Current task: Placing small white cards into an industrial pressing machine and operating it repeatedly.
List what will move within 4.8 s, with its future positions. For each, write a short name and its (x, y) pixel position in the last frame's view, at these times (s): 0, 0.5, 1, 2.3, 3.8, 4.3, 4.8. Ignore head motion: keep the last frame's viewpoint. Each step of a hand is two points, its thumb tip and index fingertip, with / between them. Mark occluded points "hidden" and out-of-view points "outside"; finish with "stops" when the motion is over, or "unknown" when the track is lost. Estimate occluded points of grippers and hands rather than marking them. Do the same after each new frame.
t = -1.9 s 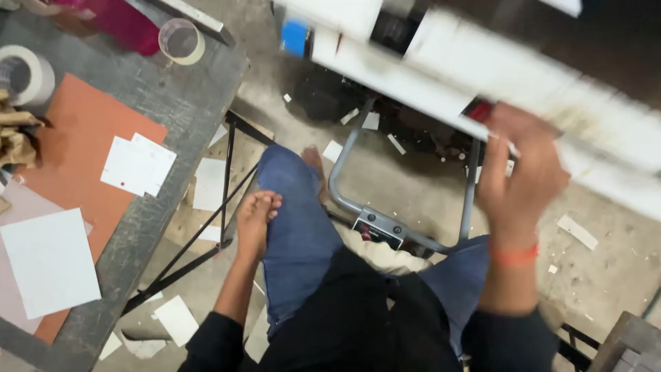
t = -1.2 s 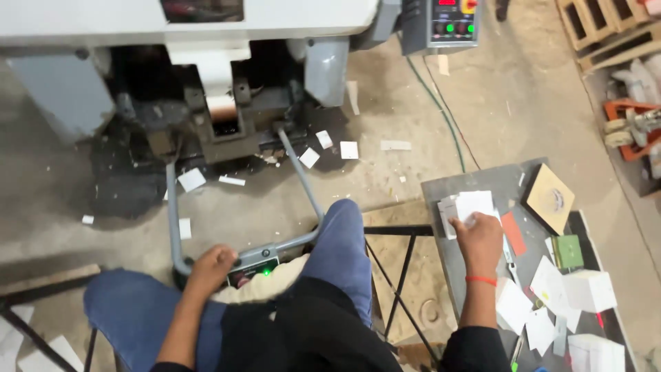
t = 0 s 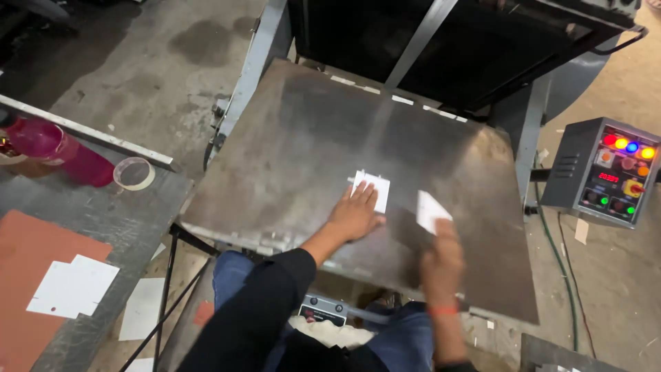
small white card: (371, 190) (192, 243) hidden (75, 284) hidden hidden hidden
small white card: (433, 213) (372, 162) hidden (389, 137) stops
small white card: hidden hidden hidden (536, 289) hidden hidden (393, 117)
left hand: (382, 223)/(377, 196) (182, 268)/(184, 250) (135, 262)/(131, 247) (387, 268)/(384, 263) (248, 267)/(248, 259) (301, 282)/(293, 292) (387, 247)/(386, 245)
right hand: (436, 249)/(437, 223) (377, 175)/(369, 166) (398, 164)/(394, 152) (517, 341)/(522, 321) unknown

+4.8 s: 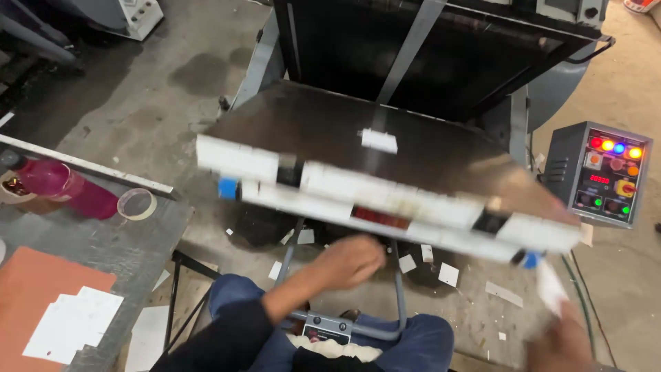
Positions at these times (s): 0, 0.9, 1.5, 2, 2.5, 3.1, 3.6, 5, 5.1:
small white card: (379, 141) (75, 308) hidden hidden (79, 316) (79, 316) hidden hidden hidden
small white card: (552, 287) (374, 155) hidden hidden (389, 136) (300, 287) (68, 316) (63, 329) (63, 329)
small white card: hidden hidden outside outside (597, 309) (361, 209) (377, 115) (378, 150) (378, 150)
left hand: (378, 265)/(378, 264) (71, 337)/(73, 322) (253, 274)/(249, 266) (286, 304)/(285, 299) (393, 235)/(385, 234) (292, 305)/(300, 285) (101, 328)/(65, 317) (387, 259)/(384, 258) (405, 231)/(402, 231)
right hand: (536, 355)/(539, 332) (372, 158)/(380, 165) (521, 335)/(527, 327) outside (565, 365)/(571, 349) (365, 231)/(359, 216) (380, 105)/(389, 105) unknown

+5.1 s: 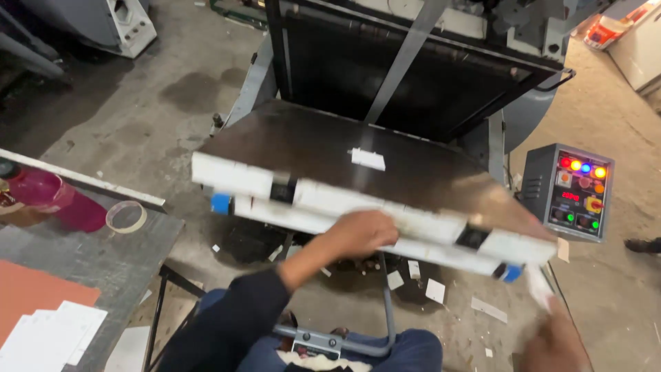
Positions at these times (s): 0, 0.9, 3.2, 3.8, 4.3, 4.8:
small white card: (368, 159) (49, 320) (72, 323) hidden hidden hidden
small white card: (538, 286) (362, 155) (338, 273) (197, 297) (40, 322) (40, 322)
small white card: hidden hidden hidden outside outside (461, 303)
left hand: (393, 234)/(390, 234) (65, 347)/(49, 331) (343, 313)/(346, 270) unknown
right hand: (529, 343)/(533, 322) (361, 163)/(371, 163) unknown

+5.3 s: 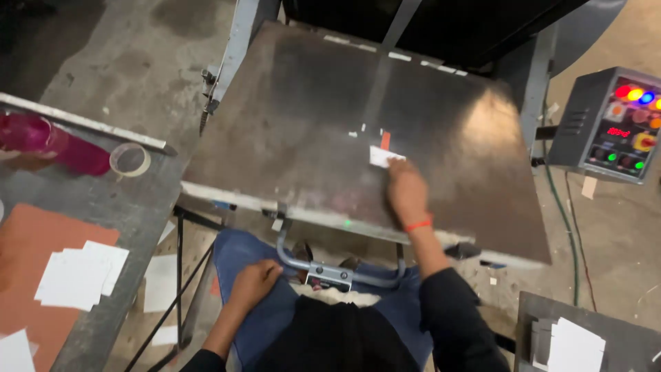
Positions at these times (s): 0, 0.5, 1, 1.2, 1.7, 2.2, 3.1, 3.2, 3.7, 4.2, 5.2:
small white card: (385, 158) (366, 153) hidden hidden hidden hidden (114, 267) (82, 288) (84, 280) stops
small white card: (575, 347) (575, 347) (575, 347) (575, 347) (583, 349) (646, 325) (370, 139) (374, 117) hidden hidden (362, 172)
small white card: hidden hidden hidden hidden hidden (589, 343) (589, 343) (589, 343) (589, 343) (589, 336) (392, 182)
left hand: (281, 268)/(280, 266) (281, 267)/(279, 262) (311, 255)/(308, 254) (305, 254)/(305, 255) (304, 255)/(304, 256) (392, 219)/(385, 220) (121, 289)/(110, 273) (100, 306)/(86, 296) (237, 238)/(235, 233) (301, 251)/(301, 245) (382, 218)/(373, 178)
right hand: (397, 174)/(391, 160) (366, 168)/(365, 157) (404, 176)/(402, 167) (545, 307)/(546, 293) (561, 357)/(571, 361) (653, 358)/(656, 345) (372, 153)/(368, 142) (364, 130)/(376, 126) (411, 237)/(410, 228) (554, 335)/(584, 354) (400, 208)/(395, 190)

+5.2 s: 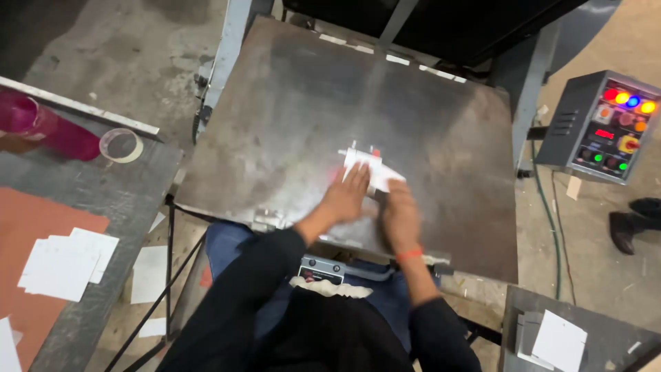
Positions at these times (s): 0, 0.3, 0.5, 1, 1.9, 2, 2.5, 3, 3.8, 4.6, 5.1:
small white card: (357, 164) (262, 223) (96, 241) (94, 255) (94, 255) (94, 255) (94, 255) (94, 255) hidden hidden hidden
small white card: (386, 176) (355, 147) (369, 114) hidden hidden hidden (363, 149) (123, 237) hidden (77, 271) (77, 271)
small white card: (559, 340) (559, 340) (559, 340) (559, 340) (571, 327) (593, 347) (392, 169) (366, 133) hidden hidden (356, 183)
small white card: hidden hidden hidden hidden hidden hidden (567, 337) (567, 337) (572, 318) (631, 340) (387, 181)
left hand: (375, 211)/(367, 171) (256, 240)/(267, 223) (108, 263)/(97, 249) (183, 226)/(179, 222) (301, 239)/(301, 235) (312, 240)/(313, 236) (380, 192)/(373, 153) (123, 260)/(123, 255) (291, 245)/(287, 237) (360, 235)/(359, 228) (374, 236)/(368, 189)
right hand: (393, 202)/(389, 183) (361, 167)/(354, 153) (364, 128)/(370, 122) (400, 182)/(402, 177) (561, 342)/(560, 347) (598, 358)/(601, 352) (402, 194)/(397, 175) (360, 148)/(365, 138) (557, 308)/(582, 314) (618, 362)/(607, 353) (394, 202)/(388, 186)

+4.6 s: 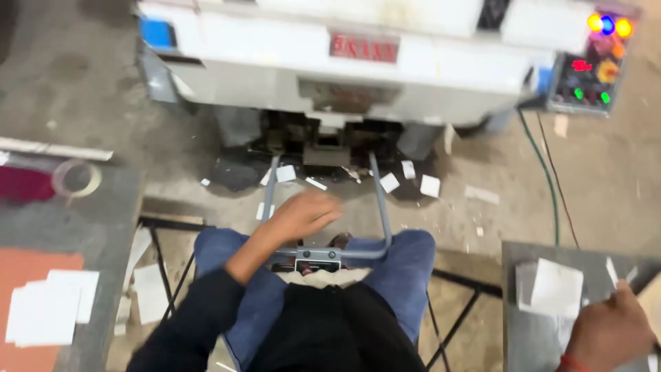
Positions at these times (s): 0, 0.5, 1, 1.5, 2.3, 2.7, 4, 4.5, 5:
small white card: hidden (326, 163) (64, 298) (62, 289) (62, 289) (62, 289) hidden hidden hidden
small white card: (612, 273) (357, 156) (336, 95) hidden hidden (72, 292) stops
small white card: (557, 287) (557, 287) (557, 287) (557, 287) (561, 272) (576, 224) hidden hidden hidden
small white card: hidden hidden hidden hidden hidden (562, 281) (562, 281) (568, 272) (568, 269)
left hand: (337, 218)/(336, 210) (354, 214)/(340, 167) (70, 311)/(59, 304) (217, 226)/(212, 222) (288, 235)/(287, 229) (359, 180)/(360, 174) (138, 258)/(132, 252) (283, 245)/(280, 234) (301, 237)/(305, 229)
right hand: (602, 294)/(592, 287) (369, 176)/(360, 161) (331, 109)/(340, 106) (348, 192)/(347, 184) (548, 279)/(557, 285) (586, 270)/(580, 247) (399, 186)/(393, 177) (533, 279)/(562, 293) (579, 286)/(576, 289)

